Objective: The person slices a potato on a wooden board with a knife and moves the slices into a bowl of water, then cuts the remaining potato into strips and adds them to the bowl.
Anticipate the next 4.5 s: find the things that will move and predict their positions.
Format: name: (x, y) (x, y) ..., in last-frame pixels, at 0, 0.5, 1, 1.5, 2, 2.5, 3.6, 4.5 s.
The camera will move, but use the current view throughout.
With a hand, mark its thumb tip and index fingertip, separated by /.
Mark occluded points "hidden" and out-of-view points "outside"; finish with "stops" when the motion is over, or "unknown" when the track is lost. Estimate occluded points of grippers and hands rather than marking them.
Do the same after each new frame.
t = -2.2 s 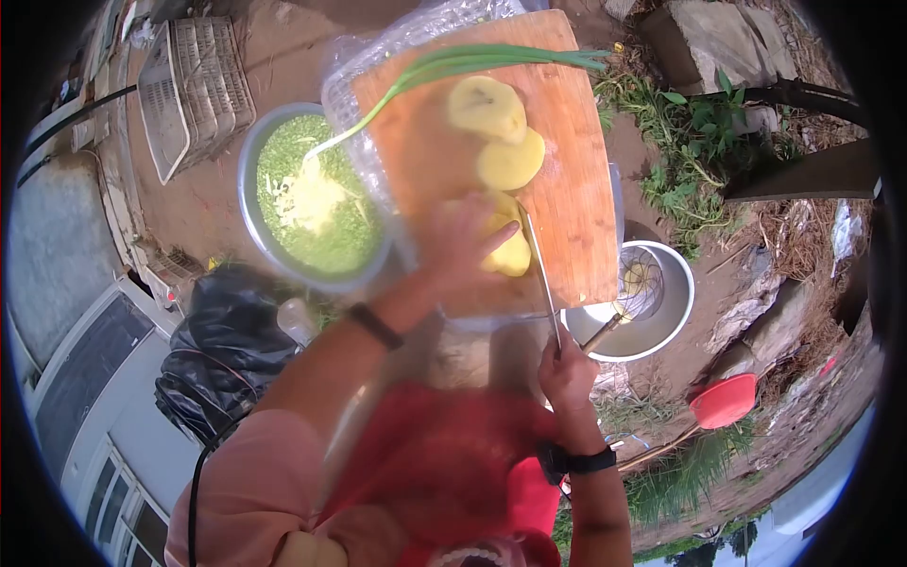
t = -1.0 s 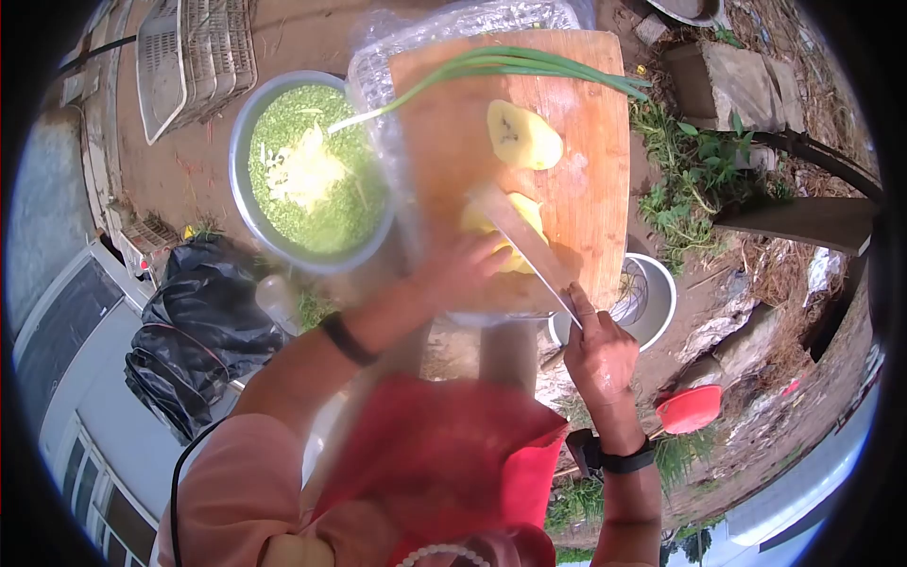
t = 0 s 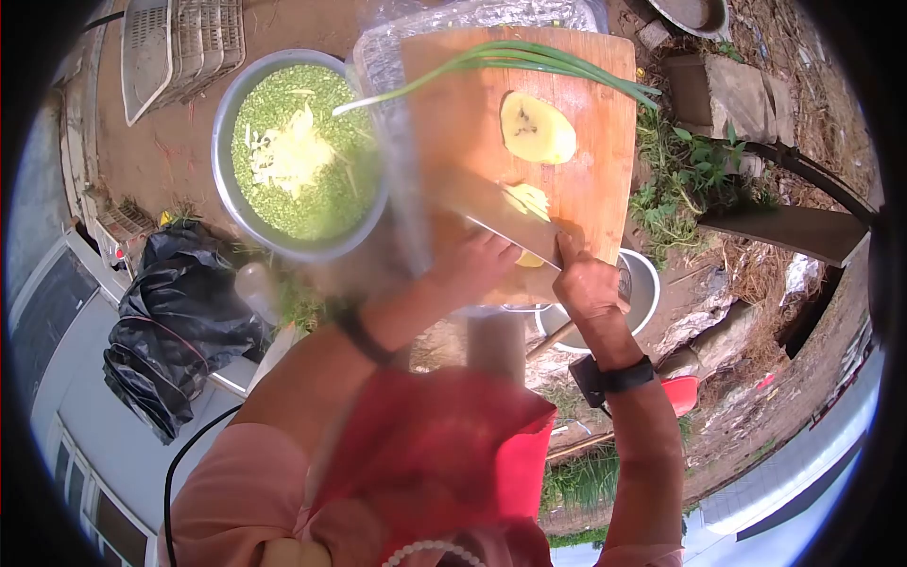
steel cleaver: (503, 215) (505, 223) (495, 246) (497, 249) (507, 228) (496, 227) (483, 239) (479, 212)
left hand: (501, 269)/(515, 248) (502, 263)/(516, 242) (489, 275)/(500, 257) (491, 267)/(506, 245) (482, 264)/(497, 242) (477, 268)/(493, 242) (446, 264)/(453, 251) (484, 243)/(475, 233)
right hand: (573, 258)/(567, 238) (571, 275)/(565, 256) (568, 312)/(563, 294) (563, 318)/(558, 295) (547, 287)/(542, 266) (530, 282)/(528, 268) (511, 297)/(511, 283) (567, 242)/(566, 239)

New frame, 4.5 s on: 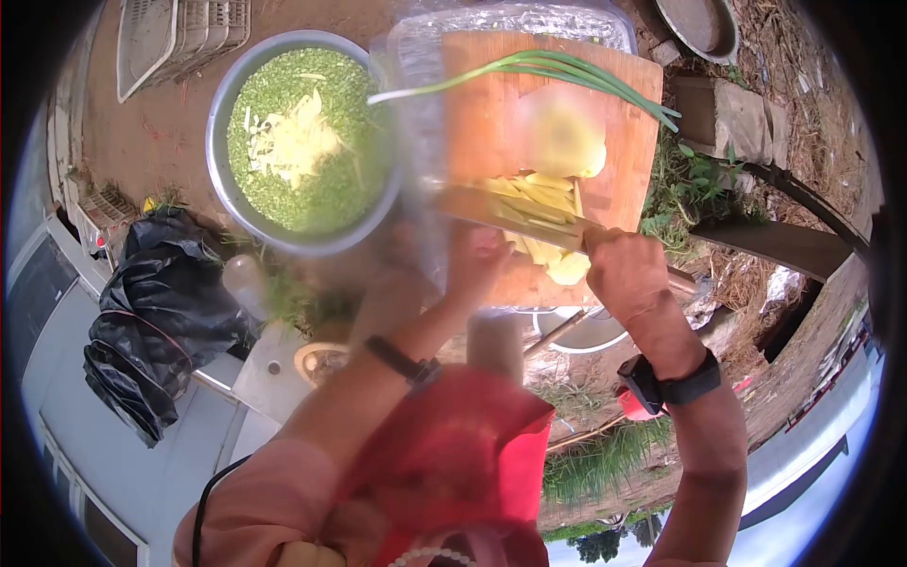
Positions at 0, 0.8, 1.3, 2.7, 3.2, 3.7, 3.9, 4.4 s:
steel cleaver: (516, 217) (518, 230) (521, 245) (586, 283) (557, 271) (561, 306) (566, 291) (590, 321)
sliced peeled potato: (537, 224) (531, 220) (534, 223) (549, 226) (549, 225) (573, 232) stops
left hand: (509, 247)/(500, 235) (517, 253)/(514, 257) (530, 254)/(527, 255) (549, 284)/(535, 274) (544, 282)/(533, 273) (504, 254)/(498, 219) (556, 320)/(578, 311) (528, 258)/(539, 226)
right hand: (600, 251)/(598, 249) (585, 241)/(577, 235) (584, 267)/(579, 262) (604, 335)/(601, 312) (576, 326)/(574, 307) (616, 325)/(622, 311) (608, 304)/(613, 303) (614, 364)/(624, 359)

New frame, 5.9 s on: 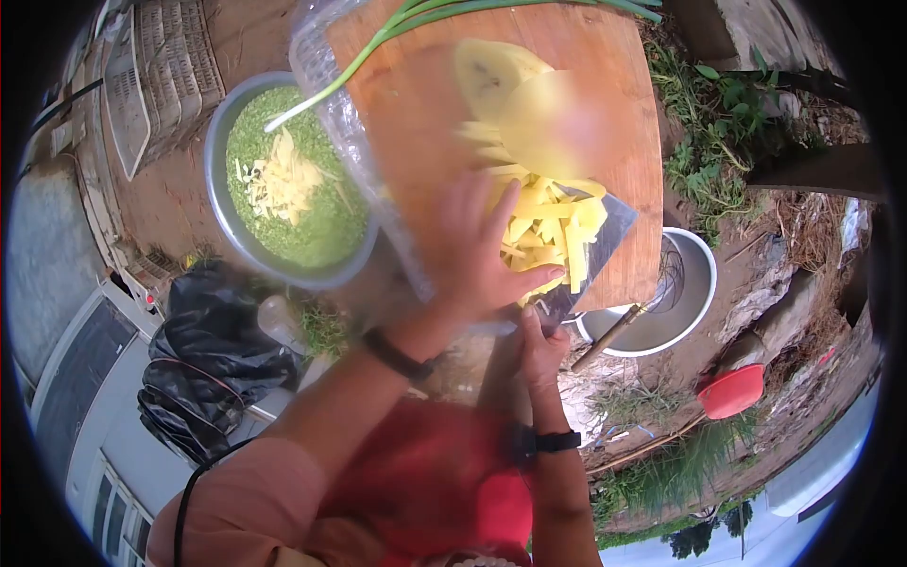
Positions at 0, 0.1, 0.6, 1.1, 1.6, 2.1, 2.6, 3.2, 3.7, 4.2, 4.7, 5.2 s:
steel cleaver: (584, 248) (579, 248) (568, 282) (275, 228) (323, 286) (639, 296) (579, 201) (386, 277) (373, 260) (532, 299) (604, 252) (540, 250)
sliced peeled potato: (546, 227) (548, 227) (571, 250) (319, 186) (292, 172) stops
peeled potato chunk with dark spot: (506, 82) (506, 82) (506, 82) (506, 82) (506, 82) (506, 82) (506, 82) (506, 82) (506, 82) (506, 82) (483, 83) (503, 210)
left hand: (545, 265)/(516, 185) (548, 264)/(521, 191) (551, 304)/(513, 226) (264, 228)/(253, 216) (266, 207)/(250, 193) (518, 205)/(483, 123) (565, 220)/(520, 130) (357, 269)/(321, 224) (332, 206)/(328, 181) (343, 216)/(330, 202) (531, 99)/(474, 62) (509, 208)/(476, 195)
right hand: (531, 307)/(520, 324) (524, 305)/(513, 318) (514, 352)/(503, 359) (294, 285)/(305, 269) (356, 397)/(353, 360) (595, 343)/(587, 351) (574, 278)/(571, 275) (389, 367)/(391, 354) (384, 350)/(387, 352) (501, 407)/(499, 406) (558, 360)/(562, 351) (571, 369)/(585, 335)

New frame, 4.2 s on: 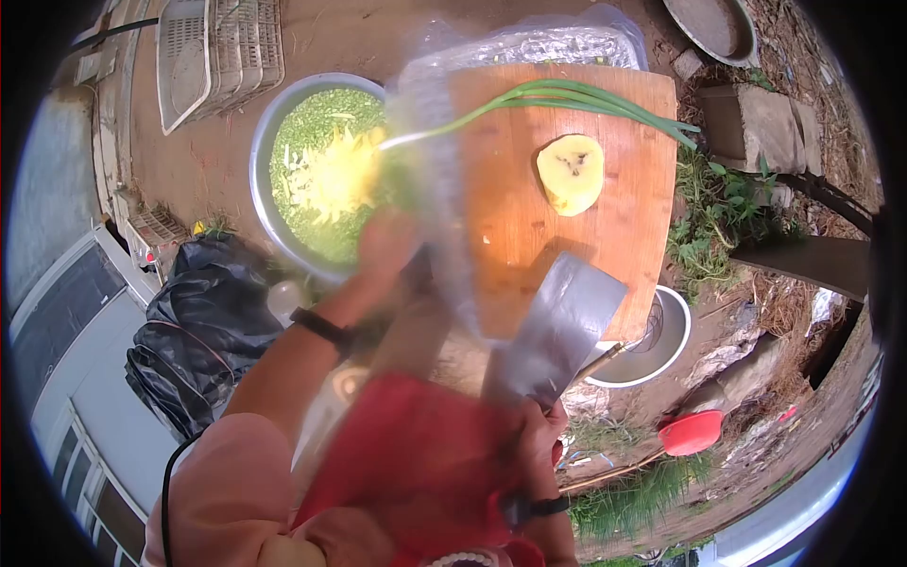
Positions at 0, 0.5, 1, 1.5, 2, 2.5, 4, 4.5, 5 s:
steel cleaver: (561, 326) (619, 302) (581, 295) (561, 259) (550, 244) (547, 248) (526, 246) (556, 240) (580, 296)
peeled potato chunk with dark spot: (570, 173) (569, 171) (551, 259) (539, 259) (547, 252) (547, 258) (539, 261) (509, 257) (517, 153)
left hand: (417, 233)/(407, 218) (601, 195)/(568, 155) (559, 259)/(537, 245) (534, 263)/(530, 245) (557, 269)/(543, 242) (548, 267)/(537, 244) (540, 278)/(525, 243) (497, 266)/(493, 222) (536, 257)/(543, 237)
right hand: (528, 403)/(528, 402) (578, 371)/(581, 365) (587, 377)/(600, 355) (584, 339)/(589, 323) (574, 315)/(577, 296) (569, 321)/(573, 299) (558, 315)/(557, 300) (567, 313)/(573, 289) (602, 366)/(611, 340)

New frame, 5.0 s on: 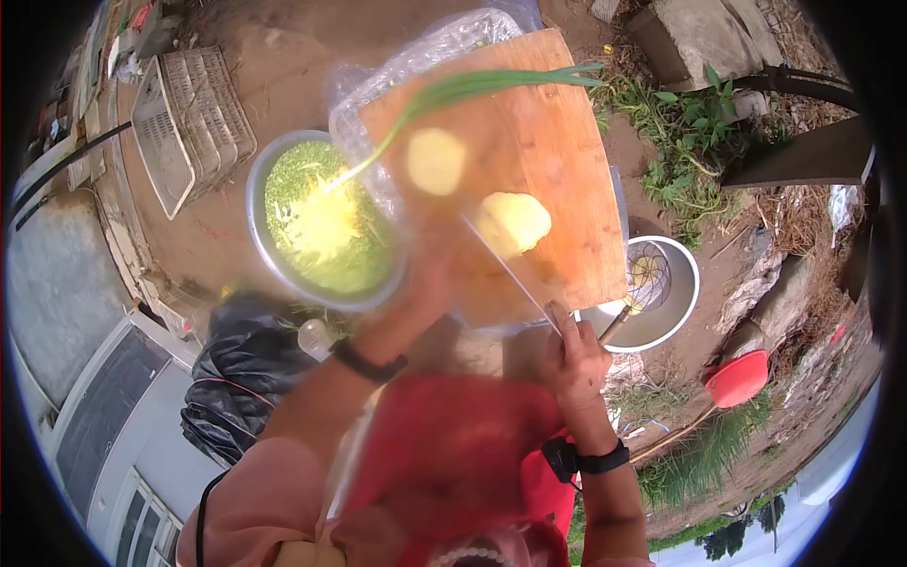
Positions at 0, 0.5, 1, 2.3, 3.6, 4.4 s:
steel cleaver: (513, 269) (508, 220) (498, 241) (569, 252) (499, 248) (545, 231)
long green onion: (453, 89) (453, 89) (453, 89) (453, 89) (453, 89) (443, 74)
left hand: (466, 245)/(466, 225) (503, 250)/(515, 232) (504, 261)/(518, 233) (489, 227)/(507, 192) (490, 275)/(483, 239) (391, 146)/(386, 113)
right hand: (557, 333)/(555, 305) (591, 249)/(584, 230) (579, 266)/(574, 253) (559, 333)/(563, 325) (468, 319)/(467, 317) (542, 301)/(550, 291)

